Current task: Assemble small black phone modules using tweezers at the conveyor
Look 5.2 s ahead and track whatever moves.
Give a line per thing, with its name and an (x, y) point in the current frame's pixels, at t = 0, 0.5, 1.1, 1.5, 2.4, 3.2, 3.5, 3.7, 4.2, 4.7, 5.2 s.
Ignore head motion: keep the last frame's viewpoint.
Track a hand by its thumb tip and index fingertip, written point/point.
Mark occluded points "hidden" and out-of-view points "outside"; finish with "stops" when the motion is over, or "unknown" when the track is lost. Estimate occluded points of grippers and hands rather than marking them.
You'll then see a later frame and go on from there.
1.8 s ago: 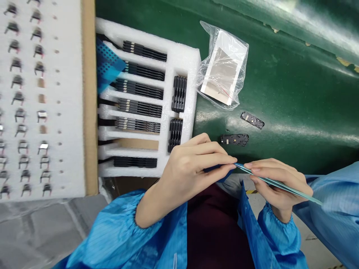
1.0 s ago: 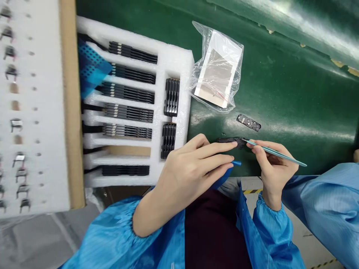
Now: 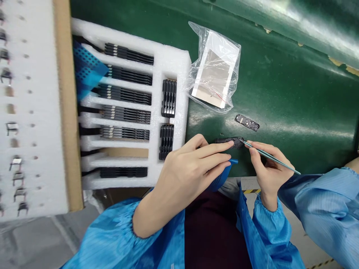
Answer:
teal tweezers: (271, 158) (270, 175) (296, 176) (236, 138) (289, 125) (266, 158) (274, 176) (272, 178) (272, 177) (273, 158) (271, 163)
blue film sheet with black dots: (223, 175) (222, 176) (234, 173) (232, 174) (230, 174) (221, 174) (220, 176) (220, 176) (219, 176) (222, 177) (220, 180)
small black phone module: (231, 141) (231, 141) (231, 141) (228, 146) (249, 124) stops
left hand: (228, 160)/(231, 159) (228, 160)/(232, 159) (230, 169)/(233, 169) (229, 171)/(232, 169) (231, 170)/(233, 167) (225, 164)/(228, 160) stops
right hand: (250, 148)/(251, 145) (243, 169)/(248, 165) (278, 151)/(270, 142) (228, 143)/(228, 143) (272, 132)/(257, 127) (241, 167)/(245, 153) (238, 170)/(242, 163) (232, 176)/(233, 169) (291, 123)/(287, 121) (246, 155)/(245, 154) (246, 157)/(245, 154)

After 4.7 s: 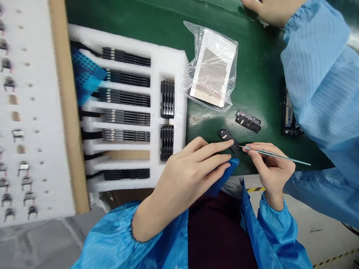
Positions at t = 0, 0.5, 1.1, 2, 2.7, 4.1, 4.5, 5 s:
teal tweezers: (275, 155) (274, 160) (273, 162) (273, 164) (272, 166) (243, 139) (270, 125) (252, 126)
blue film sheet with black dots: (224, 176) (223, 179) (222, 180) (222, 180) (222, 181) (216, 189) stops
small black phone module: (230, 140) (230, 140) (230, 140) (230, 140) (230, 140) (231, 135) (251, 122) (249, 124)
left hand: (228, 162)/(231, 159) (226, 162)/(231, 158) (226, 161)/(231, 158) (226, 161)/(230, 159) (227, 160)/(229, 159) (223, 164)/(226, 165) stops
right hand: (247, 154)/(247, 153) (248, 155)/(247, 152) (247, 155)/(247, 151) (251, 155)/(247, 151) (250, 155)/(247, 151) (237, 137)/(237, 143) (256, 126)/(253, 131) (245, 128)/(248, 116)

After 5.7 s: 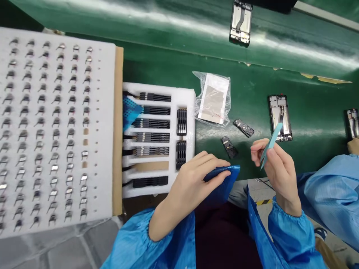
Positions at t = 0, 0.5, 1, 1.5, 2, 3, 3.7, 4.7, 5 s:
teal tweezers: (271, 143) (257, 155) (261, 165) (261, 166) (261, 167) (262, 157) (262, 158) (279, 162) (238, 142)
blue film sheet with black dots: (221, 187) (226, 178) (226, 178) (226, 178) (226, 179) (225, 181) (224, 182) (225, 183) (227, 181)
right hand: (267, 149)/(251, 149) (253, 158)/(246, 155) (239, 172)/(242, 163) (239, 173)/(242, 164) (239, 173)/(241, 165) (243, 156)/(243, 154) (243, 157)/(243, 154) (265, 158)/(261, 158) (229, 148)/(233, 148)

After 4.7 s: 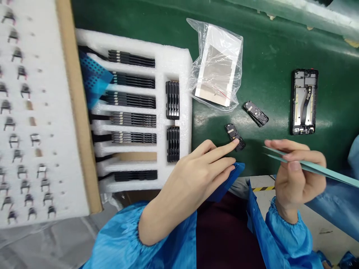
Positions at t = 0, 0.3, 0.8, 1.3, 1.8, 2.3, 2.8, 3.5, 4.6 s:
teal tweezers: (309, 166) (248, 132) (262, 136) (281, 106) (306, 159) (285, 154) (277, 153) (281, 167) (280, 147)
small black phone module: (235, 137) (235, 135) (242, 128) (255, 111) (258, 113) stops
right hand: (285, 157)/(281, 157) (236, 139)/(241, 139) (246, 132)/(243, 141) (262, 109)/(260, 112) (274, 163)/(261, 152) (282, 148)/(278, 160) (256, 164)/(257, 156) (249, 170)/(254, 164) (257, 147)/(260, 144)

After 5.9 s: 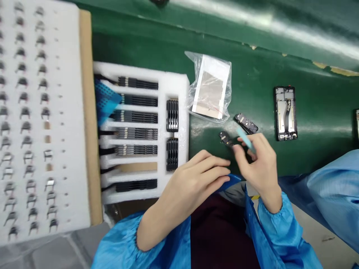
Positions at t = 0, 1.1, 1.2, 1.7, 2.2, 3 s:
teal tweezers: (246, 139) (266, 119) (262, 119) (255, 124) (172, 151) (145, 173)
blue film sheet with black dots: (231, 182) (226, 187) (226, 187) (238, 198) (224, 220) (215, 232)
small black phone module: (229, 142) (246, 121) (245, 121) hidden hidden hidden
stack of black phone modules: (246, 125) (245, 122) (244, 122) (248, 130) (157, 171) (130, 167)
left hand: (228, 175)/(230, 176) (234, 181)/(232, 179) (234, 180)/(232, 178) (231, 210)/(232, 207) (207, 250)/(206, 246) (191, 267)/(191, 261)
right hand: (239, 147)/(238, 145) (251, 120)/(252, 121) (246, 122)/(251, 120) (243, 133)/(246, 137) (158, 154)/(160, 157) (156, 169)/(143, 161)

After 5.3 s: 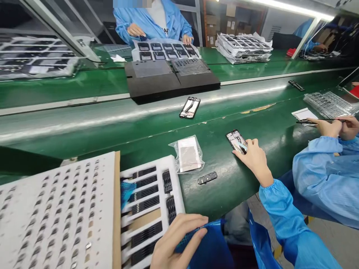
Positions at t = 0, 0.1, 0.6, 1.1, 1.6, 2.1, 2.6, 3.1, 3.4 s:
teal tweezers: hidden hidden (246, 159) (230, 181) (219, 188) (105, 248) (109, 250) (110, 255) outside
blue film sheet with black dots: (209, 243) (211, 240) (204, 245) (159, 199) (149, 191) stops
black phone frame with flex cable: (238, 143) (237, 147) (234, 159) stops
left hand: (205, 227)/(208, 227) (205, 219)/(210, 223) (195, 214)/(198, 211) (143, 166)/(147, 168) (78, 219)/(81, 206) outside outside outside outside
right hand: (237, 150)/(247, 145) (234, 155)/(245, 150) (236, 163)/(242, 160) (224, 177)/(222, 183) (210, 186)/(216, 192) outside/(115, 247) (81, 268)/(113, 252) outside/(107, 259) outside

